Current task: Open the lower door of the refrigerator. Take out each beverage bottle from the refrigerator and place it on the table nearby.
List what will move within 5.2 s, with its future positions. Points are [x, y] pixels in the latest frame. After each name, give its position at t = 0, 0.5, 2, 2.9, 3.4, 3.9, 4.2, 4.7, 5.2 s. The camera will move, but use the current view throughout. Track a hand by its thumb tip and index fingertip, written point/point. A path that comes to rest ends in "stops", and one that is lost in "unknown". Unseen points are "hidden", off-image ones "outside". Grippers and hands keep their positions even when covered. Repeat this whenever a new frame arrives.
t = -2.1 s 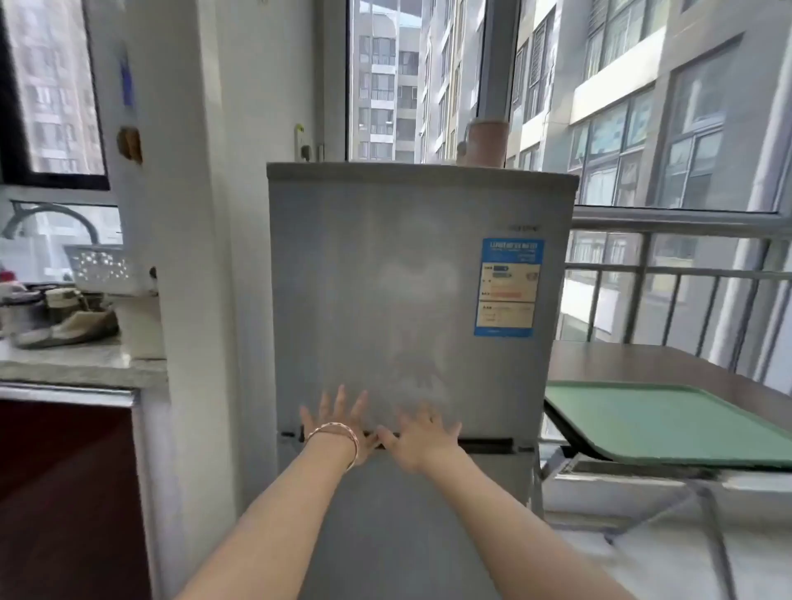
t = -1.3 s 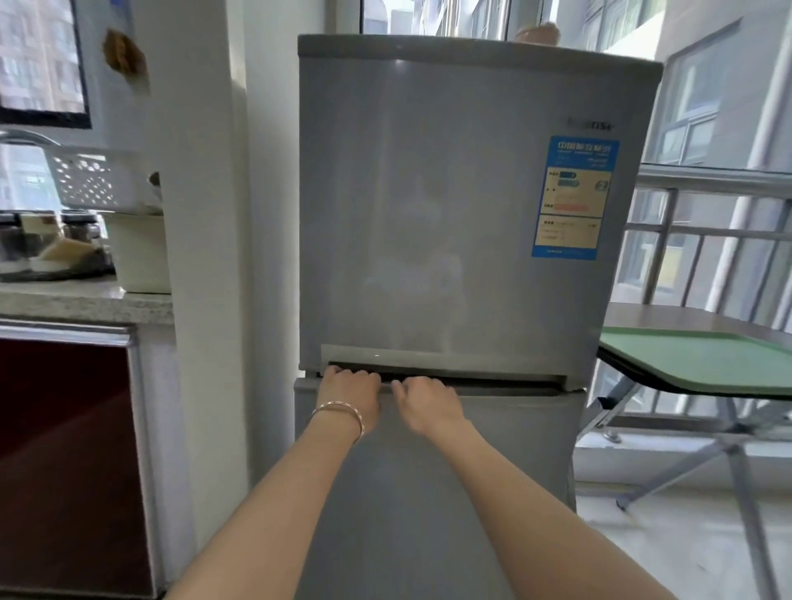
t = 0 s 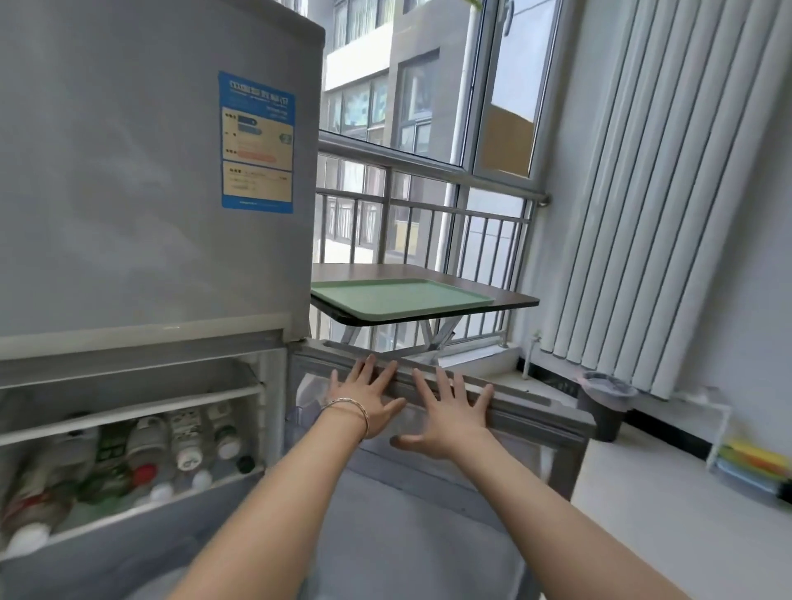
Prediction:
pale drink bottle with green neck label: [224, 429] [224, 429] [219, 421] [358, 237] [343, 246] stops
left hand: [404, 397]/[395, 359] [371, 376]/[364, 363] [218, 452]/[210, 420] [368, 223]/[335, 207] [350, 245]/[343, 240] [329, 251]/[336, 252] [261, 319]/[267, 327] [156, 462]/[163, 454] [151, 467]/[153, 461]
right hand: [392, 438]/[416, 368] [405, 374]/[408, 371] [229, 427]/[218, 404] [335, 282]/[372, 252] [334, 275]/[352, 265] [334, 261]/[344, 256] [269, 322]/[273, 320] [186, 473]/[188, 457] [183, 486]/[180, 459]

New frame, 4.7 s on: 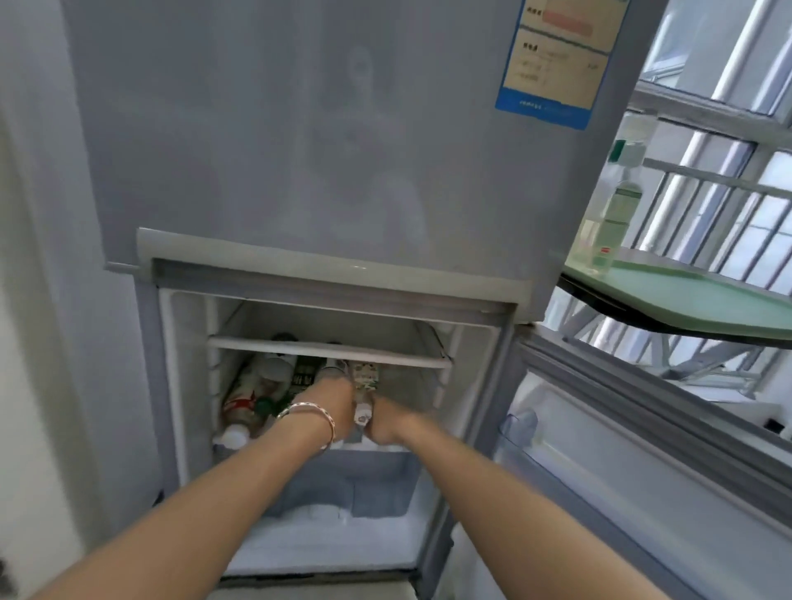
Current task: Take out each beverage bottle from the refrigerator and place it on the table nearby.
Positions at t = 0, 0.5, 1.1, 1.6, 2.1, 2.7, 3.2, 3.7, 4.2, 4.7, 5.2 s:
clear bottle with yellow label: [363, 390] [366, 383] [398, 409] [680, 194] [704, 194] [666, 197] [645, 220] stops
red-capped water bottle: [332, 374] [332, 374] [332, 374] [332, 374] [332, 374] [332, 374] [332, 374] [332, 374] [328, 385] [372, 440] [620, 236]
left hand: [340, 409]/[345, 401] [331, 408]/[333, 401] [411, 409]/[401, 367] [700, 180]/[631, 134] [711, 211]/[696, 219] [682, 214]/[673, 227] [503, 283]/[501, 281] [308, 406]/[307, 400] [291, 416]/[292, 407] [418, 420]/[408, 391] [684, 172]/[611, 122]
right hand: [361, 428]/[364, 410] [353, 435]/[353, 404] [408, 376]/[418, 335] [564, 280]/[651, 217] [667, 229]/[683, 216] [668, 222]/[687, 211] [506, 299]/[501, 292] [333, 417]/[321, 406] [335, 422]/[328, 411] [385, 364]/[386, 345] [513, 339]/[550, 273]

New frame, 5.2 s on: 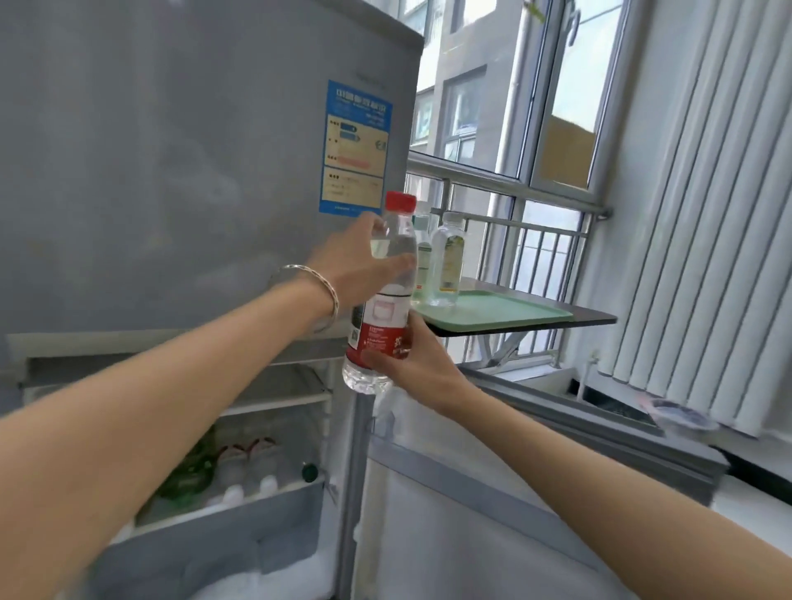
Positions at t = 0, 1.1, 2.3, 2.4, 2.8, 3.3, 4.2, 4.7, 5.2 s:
red-capped water bottle: [382, 297] [485, 252] [501, 237] stops
green-capped water bottle: [158, 440] [158, 440] [158, 440] [158, 440] [158, 448] [177, 452] [469, 249] [519, 250] [508, 250]
left hand: [420, 256]/[390, 225] [495, 271]/[492, 281] [208, 466]/[205, 466] [185, 476]/[182, 471] [126, 514]/[136, 497] [183, 474]/[158, 450] [473, 240]/[444, 224] [529, 265]/[523, 269] [520, 260]/[504, 275]
right hand: [358, 358]/[378, 312] [492, 267]/[490, 271] [230, 458]/[216, 473] [211, 469]/[198, 467] [139, 511]/[138, 492] [184, 449]/[177, 436] [443, 299]/[462, 280] [509, 286]/[519, 275] [507, 282]/[519, 277]

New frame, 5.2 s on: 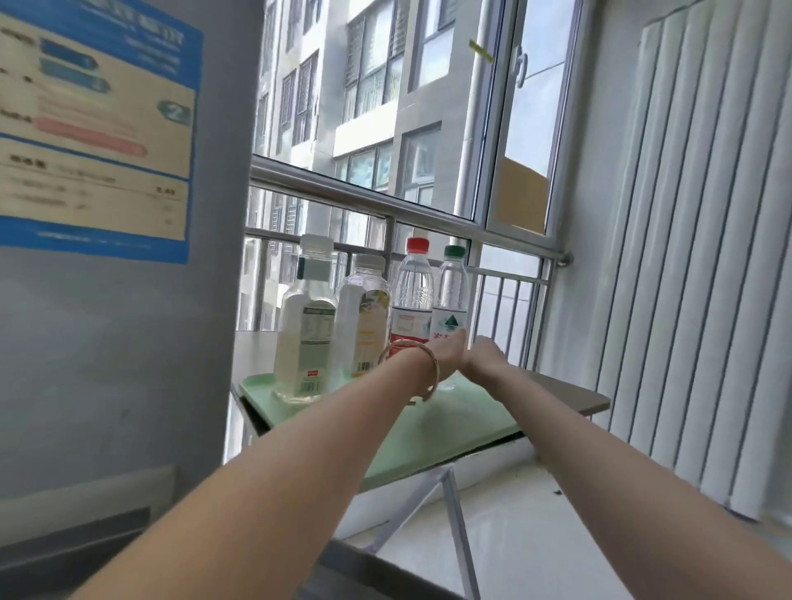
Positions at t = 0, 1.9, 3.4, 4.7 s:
green-capped water bottle: [449, 309] hidden [428, 338] [428, 338]
white-labeled grape tea bottle: hidden outside [302, 255] [279, 310]
left hand: [465, 328]/[444, 347] outside [220, 332]/[256, 317] outside
right hand: [450, 357]/[468, 348] outside [269, 312]/[335, 281] outside

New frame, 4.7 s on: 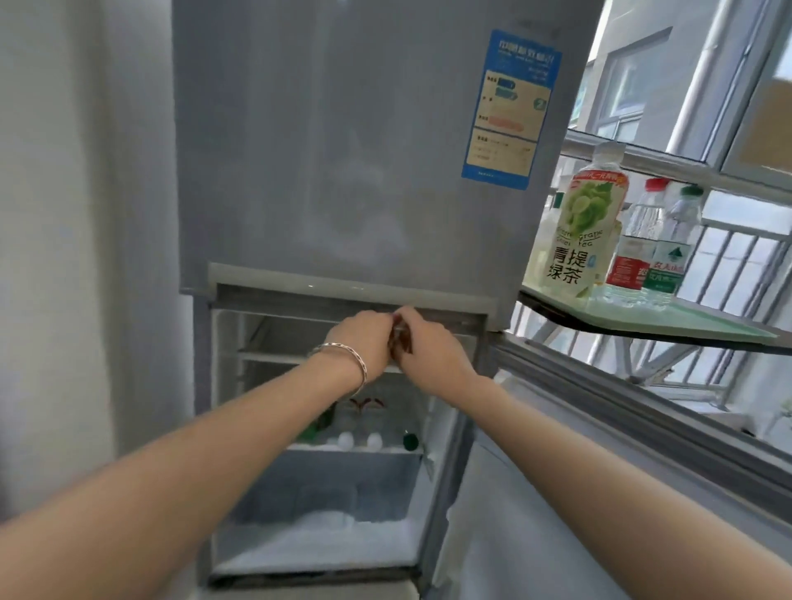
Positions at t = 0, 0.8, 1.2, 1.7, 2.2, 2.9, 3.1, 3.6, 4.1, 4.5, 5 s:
green plum tea bottle: [318, 424] [306, 402] [295, 414] [371, 391] [543, 251] [641, 252] [631, 247] [636, 242] stops
left hand: [381, 340]/[393, 334] [260, 419]/[260, 421] [269, 426]/[270, 409] [378, 404]/[370, 339] [588, 244]/[550, 196] [639, 298]/[636, 275] [637, 296]/[634, 279] [520, 291]/[520, 286] [343, 400]/[336, 403] [303, 428]/[301, 422] [303, 428]/[298, 412]
right hand: [393, 344]/[393, 323] [301, 453]/[293, 438] [312, 421]/[301, 408] [369, 356]/[375, 330] [525, 311]/[534, 274] [631, 285]/[628, 270] [620, 283]/[614, 275] [545, 279]/[542, 271] [364, 414]/[354, 419] [345, 459]/[337, 437] [343, 418]/[332, 396]

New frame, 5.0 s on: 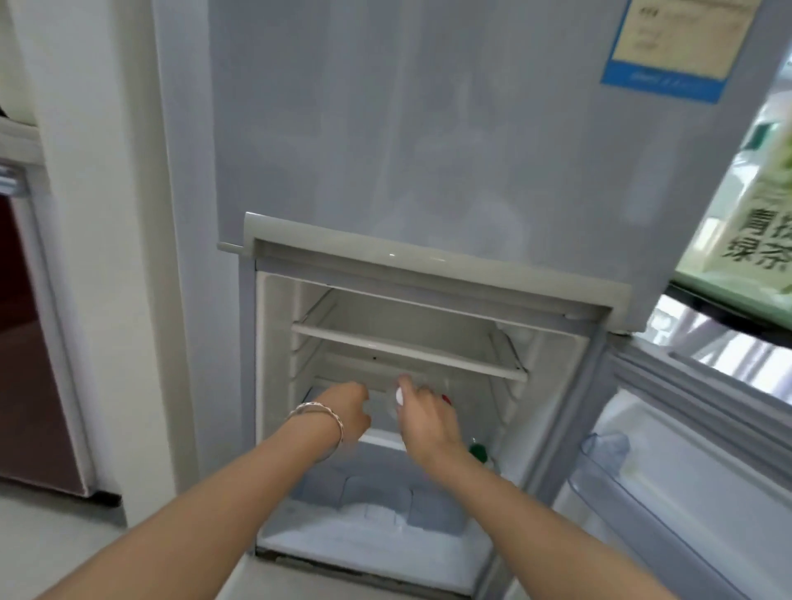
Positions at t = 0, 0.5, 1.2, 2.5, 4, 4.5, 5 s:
white-capped water bottle with red-white label: [411, 402] [500, 370] outside outside stops
white-capped water bottle with red-white label: [445, 406] [445, 406] hidden hidden [442, 416] [466, 412] outside
left hand: [364, 415]/[362, 395] [537, 367]/[500, 318] outside outside [386, 437]/[388, 437] [495, 417]/[484, 369] outside
right hand: [413, 411]/[403, 383] [544, 317]/[543, 259] outside outside [441, 449]/[434, 424] [476, 360]/[486, 325] outside

